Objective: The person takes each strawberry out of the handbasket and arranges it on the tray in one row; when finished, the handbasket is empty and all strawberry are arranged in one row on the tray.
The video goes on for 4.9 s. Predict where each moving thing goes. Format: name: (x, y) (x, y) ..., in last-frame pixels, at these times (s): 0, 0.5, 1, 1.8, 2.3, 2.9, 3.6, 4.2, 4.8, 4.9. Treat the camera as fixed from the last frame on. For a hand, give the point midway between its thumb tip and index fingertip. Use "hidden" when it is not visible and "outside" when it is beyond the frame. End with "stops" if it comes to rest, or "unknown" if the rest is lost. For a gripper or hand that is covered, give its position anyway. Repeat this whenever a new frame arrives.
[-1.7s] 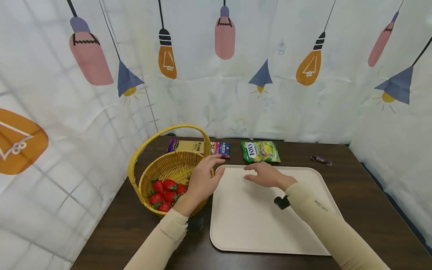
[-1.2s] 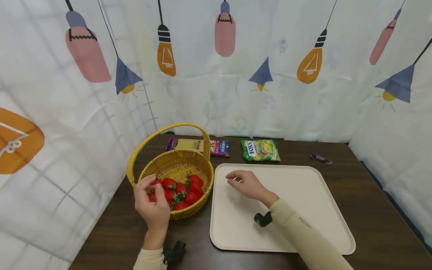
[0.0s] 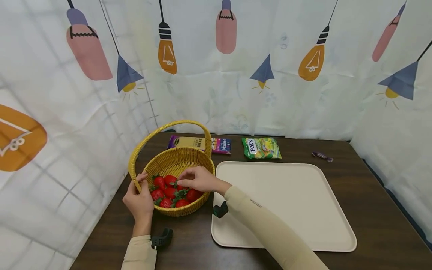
red strawberry: (192, 195) (192, 195) (192, 195) (188, 201) (187, 196) (188, 188) (217, 180) (228, 178) (225, 184) (224, 184)
right hand: (171, 183) (171, 192) (174, 199) (175, 204) (171, 186) (176, 186) (207, 175) (220, 174) (217, 180) (216, 181)

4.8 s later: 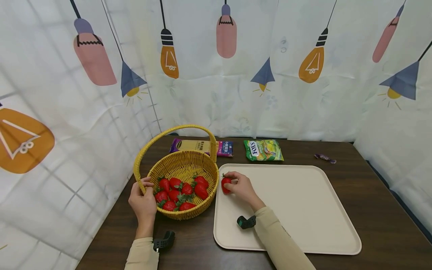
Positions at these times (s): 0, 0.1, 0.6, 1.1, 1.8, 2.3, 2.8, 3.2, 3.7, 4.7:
red strawberry: (187, 206) (187, 206) (187, 206) (187, 206) (187, 206) (187, 206) (186, 208) (185, 208) (186, 207) (185, 197)
right hand: (219, 182) (218, 183) (216, 183) (223, 176) (186, 184) (175, 194) (178, 208) (178, 209) (177, 210) (173, 198)

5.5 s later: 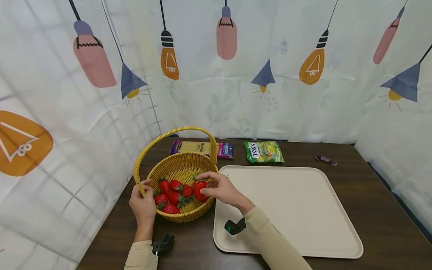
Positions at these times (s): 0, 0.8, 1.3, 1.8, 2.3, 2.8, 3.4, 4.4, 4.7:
red strawberry: (200, 189) (232, 179) (241, 181) (238, 186) (235, 187) stops
right hand: (191, 187) (225, 175) (234, 178) (231, 183) (228, 184) (227, 183) (233, 169) (176, 186) (164, 196)

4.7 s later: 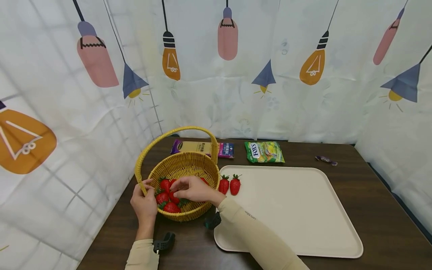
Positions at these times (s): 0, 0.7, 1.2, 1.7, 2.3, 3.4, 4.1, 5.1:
red strawberry: (171, 208) (171, 208) (171, 209) (174, 208) (175, 207) (198, 184) (219, 183) (250, 176)
right hand: (165, 195) (161, 208) (163, 211) (164, 211) (167, 211) (187, 182) (210, 180) (243, 171)

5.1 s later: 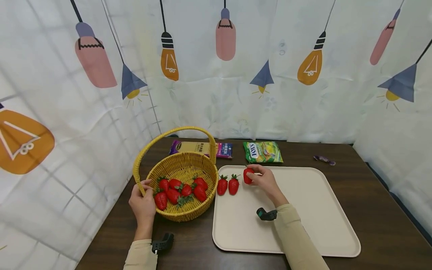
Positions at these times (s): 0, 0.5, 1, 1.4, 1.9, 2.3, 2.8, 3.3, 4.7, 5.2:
red strawberry: (248, 175) (248, 179) (245, 185) stops
red strawberry: (173, 196) (173, 196) (173, 196) (173, 196) (173, 196) (173, 196) (173, 196) (173, 196) (169, 197) (171, 204)
right hand: (241, 171) (241, 175) (239, 181) (239, 184) (238, 183) (245, 174) (226, 171) (192, 177) (160, 195) (161, 206)

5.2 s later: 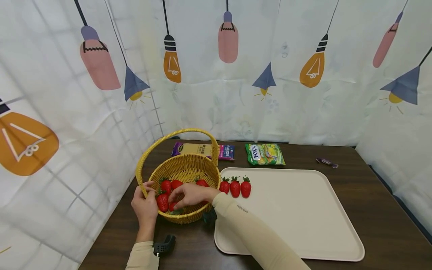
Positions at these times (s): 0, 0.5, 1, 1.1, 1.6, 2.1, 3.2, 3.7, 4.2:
red strawberry: (173, 206) (174, 210) (177, 211) (176, 209) (179, 195) (193, 184) (237, 179) (253, 175) (269, 176)
right hand: (163, 208) (166, 212) (168, 215) (168, 214) (170, 198) (186, 184) (230, 179) (249, 172) (265, 173)

